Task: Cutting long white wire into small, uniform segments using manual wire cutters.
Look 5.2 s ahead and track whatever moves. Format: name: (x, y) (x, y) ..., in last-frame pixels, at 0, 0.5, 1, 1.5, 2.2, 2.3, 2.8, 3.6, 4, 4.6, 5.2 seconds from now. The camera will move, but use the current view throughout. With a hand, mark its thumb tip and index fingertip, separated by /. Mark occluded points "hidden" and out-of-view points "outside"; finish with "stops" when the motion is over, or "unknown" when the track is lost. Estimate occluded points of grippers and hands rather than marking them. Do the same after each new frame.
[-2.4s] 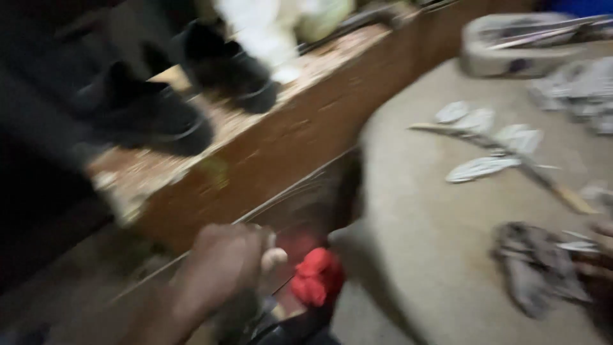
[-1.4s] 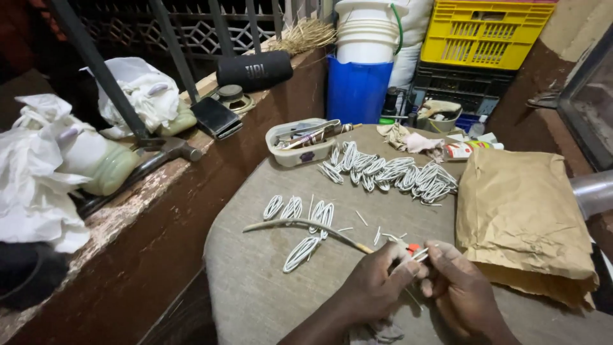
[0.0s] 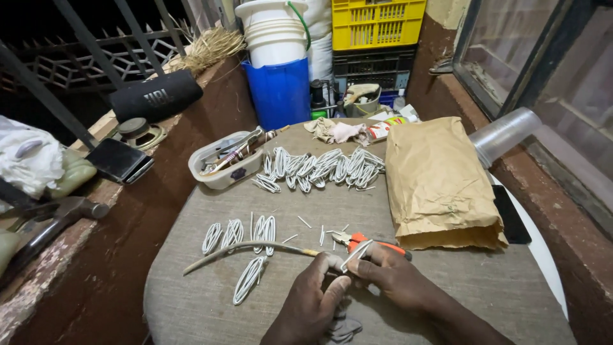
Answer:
white wire length: (355, 255) (340, 250) (334, 257) (336, 263) (354, 272) (355, 273) (337, 293) (322, 325) (320, 318) (322, 321) (338, 316)
crumpled grey rag: (342, 328) (342, 328) (342, 328) (342, 328) (342, 328) (342, 328) (342, 328) (342, 328) (342, 328) (342, 328) (332, 343)
left hand: (347, 277)/(347, 275) (321, 259)/(329, 270) (309, 253)/(320, 269) (307, 251)/(313, 269) (340, 279)/(358, 294) (339, 284)/(356, 296) (317, 299)/(304, 318) (306, 341)/outside (313, 332)/(308, 320) (318, 330)/(317, 313) (335, 327)/(329, 320)
right hand: (349, 264)/(353, 271) (350, 265)/(358, 270) (355, 257)/(337, 277) (351, 261)/(350, 286) (365, 261)/(382, 278) (367, 260)/(379, 283) (354, 286)/(373, 313) (338, 312)/(368, 327) (335, 304)/(364, 319) (332, 299)/(348, 309) (368, 271)/(380, 258)

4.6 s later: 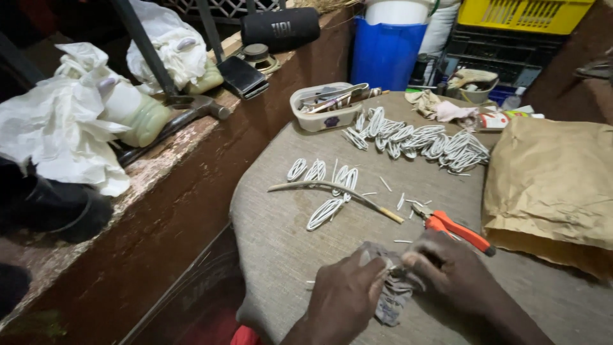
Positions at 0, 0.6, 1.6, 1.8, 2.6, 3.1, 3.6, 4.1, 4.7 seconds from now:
white wire length: (388, 271) (404, 274) (416, 187) (418, 192) (421, 202) (420, 197) (427, 200) (434, 201) (415, 196)
orange-handled wire cutters: (445, 225) (442, 227) (461, 218) (460, 221) (445, 223) (439, 223) (448, 222) (454, 225) (453, 226)
crumpled grey rag: (391, 286) (390, 293) (334, 249) stops
left hand: (383, 276)/(385, 263) (398, 281)/(392, 274) (412, 194)/(407, 196) (411, 201)/(412, 189) (416, 209)/(413, 205) (416, 205)/(412, 202) (421, 205)/(419, 196) (428, 206)/(430, 204) (414, 202)/(413, 200)
right hand: (404, 256)/(415, 271) (442, 248)/(456, 242) (439, 229)/(447, 238) (444, 231)/(445, 234) (431, 238)/(427, 240) (427, 237)/(436, 230) (426, 234)/(430, 235) (433, 232)/(440, 258) (436, 239)/(419, 236)

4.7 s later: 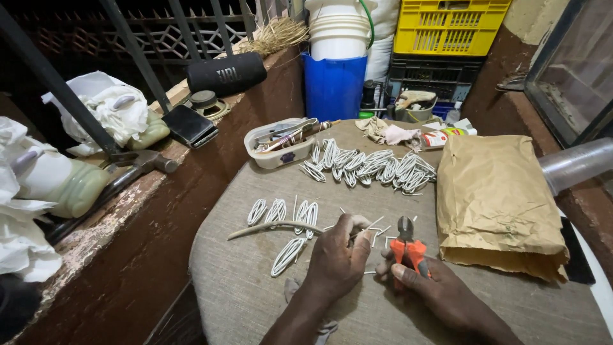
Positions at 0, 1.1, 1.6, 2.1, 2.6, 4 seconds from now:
white wire length: (368, 227) (366, 219) (366, 218) (366, 218) (370, 215) (381, 231)
orange-handled wire cutters: (408, 251) (405, 257) (416, 242) (393, 250) (401, 245) (406, 249)
right hand: (395, 267)/(380, 265) (387, 272)/(377, 269) (403, 256)/(423, 281) (403, 269)/(388, 274) (395, 270)/(391, 250) (391, 267)/(394, 257)

